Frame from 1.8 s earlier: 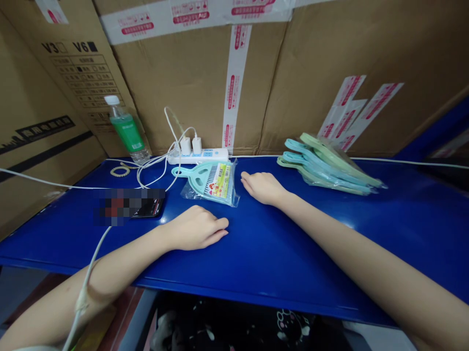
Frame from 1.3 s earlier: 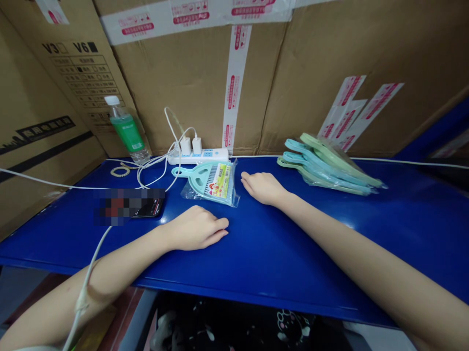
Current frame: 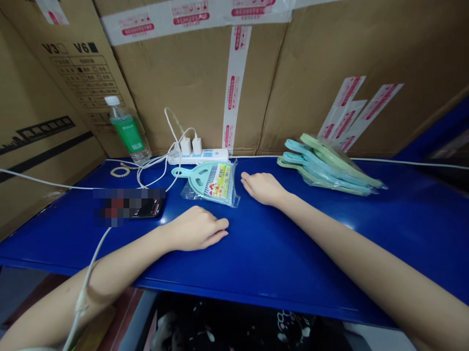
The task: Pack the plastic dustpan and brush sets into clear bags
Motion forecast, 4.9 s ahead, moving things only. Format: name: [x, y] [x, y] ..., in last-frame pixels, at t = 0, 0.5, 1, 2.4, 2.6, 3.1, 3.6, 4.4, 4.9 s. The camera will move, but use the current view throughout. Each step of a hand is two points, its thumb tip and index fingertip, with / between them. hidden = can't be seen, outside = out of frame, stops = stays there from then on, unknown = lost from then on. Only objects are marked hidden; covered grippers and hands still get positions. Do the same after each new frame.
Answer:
right hand: [242, 181]/[243, 182] [242, 181]/[243, 182] [242, 181]/[243, 182] [242, 181]/[243, 182] [242, 181]/[243, 182] [242, 181]/[243, 182] [242, 181]/[243, 182] [242, 181]/[241, 180] [276, 156]/[280, 138]

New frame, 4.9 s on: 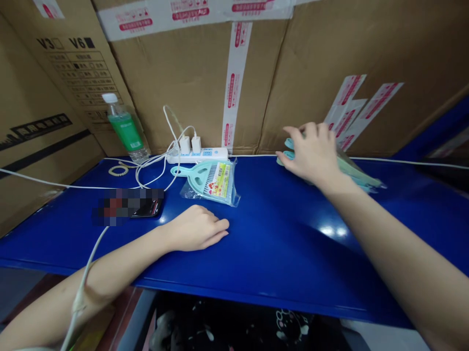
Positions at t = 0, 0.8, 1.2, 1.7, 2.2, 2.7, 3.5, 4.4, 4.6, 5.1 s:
stack of bagged blue and green dustpan sets: [336, 169] [336, 164] [298, 166] [281, 169] [274, 171] stops
left hand: [227, 231]/[215, 235] [229, 231]/[215, 235] [230, 231]/[216, 235] [230, 232]/[215, 236] [230, 233]/[215, 237] [228, 232]/[214, 236] [227, 234]/[215, 236] [220, 222]/[210, 227] [210, 212]/[205, 218] [202, 209]/[199, 213]
right hand: [275, 154]/[279, 137] [287, 165]/[281, 148] [262, 173]/[248, 153] [243, 179]/[231, 154] [225, 204]/[223, 203] [223, 212]/[228, 213] stops

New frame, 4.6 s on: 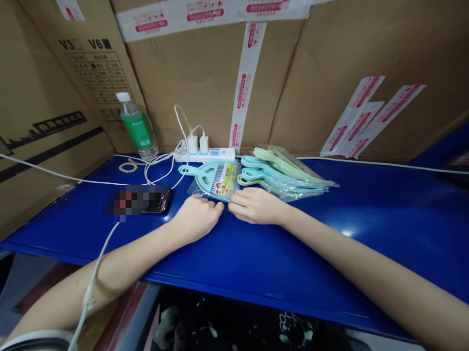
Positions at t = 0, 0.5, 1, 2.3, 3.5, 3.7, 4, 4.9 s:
stack of bagged blue and green dustpan sets: [283, 173] [283, 173] [283, 173] [301, 169] [326, 168] stops
light blue hand brush: [210, 178] [210, 178] [210, 178] [212, 177] [228, 201] stops
light blue dustpan: [215, 186] [215, 186] [215, 186] [221, 184] [236, 212] stops
clear plastic bag: [216, 182] [216, 182] [216, 182] [221, 183] [246, 212] stops
yellow printed label card: [227, 179] [227, 179] [227, 179] [228, 182] [249, 208] [249, 208] [249, 208] [274, 201]
left hand: [217, 210]/[212, 216] [209, 207]/[206, 211] [209, 208]/[204, 208] [211, 203]/[216, 199] [238, 225]/[232, 223] stops
right hand: [230, 210]/[233, 211] [229, 210]/[232, 212] [227, 209]/[230, 212] [272, 178]/[274, 150] [267, 207]/[269, 209] [261, 208]/[267, 209] [256, 199]/[256, 202] [269, 195]/[256, 185]

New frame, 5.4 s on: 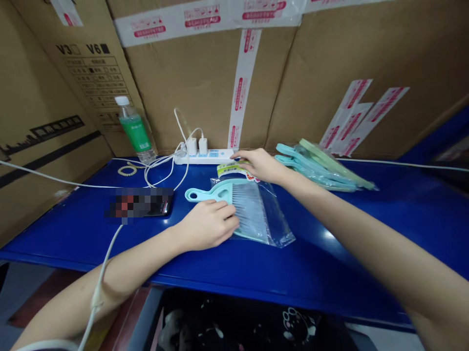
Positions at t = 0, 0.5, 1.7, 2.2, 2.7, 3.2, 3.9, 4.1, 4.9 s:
light blue hand brush: [230, 202] [229, 200] [229, 205] [229, 205] [229, 205] [229, 205] [230, 207] [232, 200] [251, 163]
light blue dustpan: [238, 212] [237, 211] [237, 213] [237, 213] [237, 213] [237, 213] [238, 215] [241, 208] [257, 174]
clear plastic bag: [248, 211] [247, 211] [247, 212] [247, 212] [247, 212] [247, 212] [246, 211] [249, 204] [209, 158]
yellow printed label card: [235, 172] [217, 168] [227, 171] stops
right hand: [238, 165]/[226, 161] [219, 172]/[209, 162] [267, 183]/[261, 187] [266, 183]/[261, 187] [266, 184]/[262, 188] [274, 186]/[270, 190] [252, 196]/[251, 195] [254, 187]/[250, 177] [278, 164]/[267, 145]

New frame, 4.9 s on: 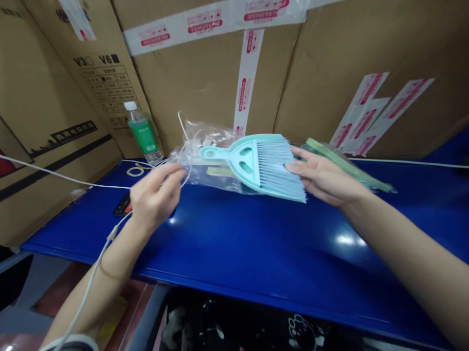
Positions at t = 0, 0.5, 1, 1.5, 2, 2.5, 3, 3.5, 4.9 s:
light blue hand brush: [253, 163] [239, 190] [241, 200] [250, 212] [254, 222] [253, 216] [260, 215] [259, 225] [253, 227]
light blue dustpan: [259, 175] [244, 197] [247, 208] [256, 221] [261, 232] [259, 220] [246, 189] [252, 172] [268, 166]
clear plastic bag: [207, 158] [133, 177] [139, 178] stops
left hand: [175, 177]/[190, 172] [147, 184]/[150, 188] [205, 194]/[209, 185] [218, 211]/[230, 202] [220, 216]/[233, 204] [221, 215]/[232, 202] [208, 191]/[218, 180] [217, 166]/[230, 159] [213, 192]/[222, 193]
right hand: [281, 164]/[270, 145] [262, 181]/[250, 168] [280, 178]/[269, 176] [282, 183]/[273, 178] [276, 179]/[268, 182] [236, 235]/[253, 234] [257, 226]/[267, 230] [253, 251]/[266, 250] [244, 234]/[241, 238]

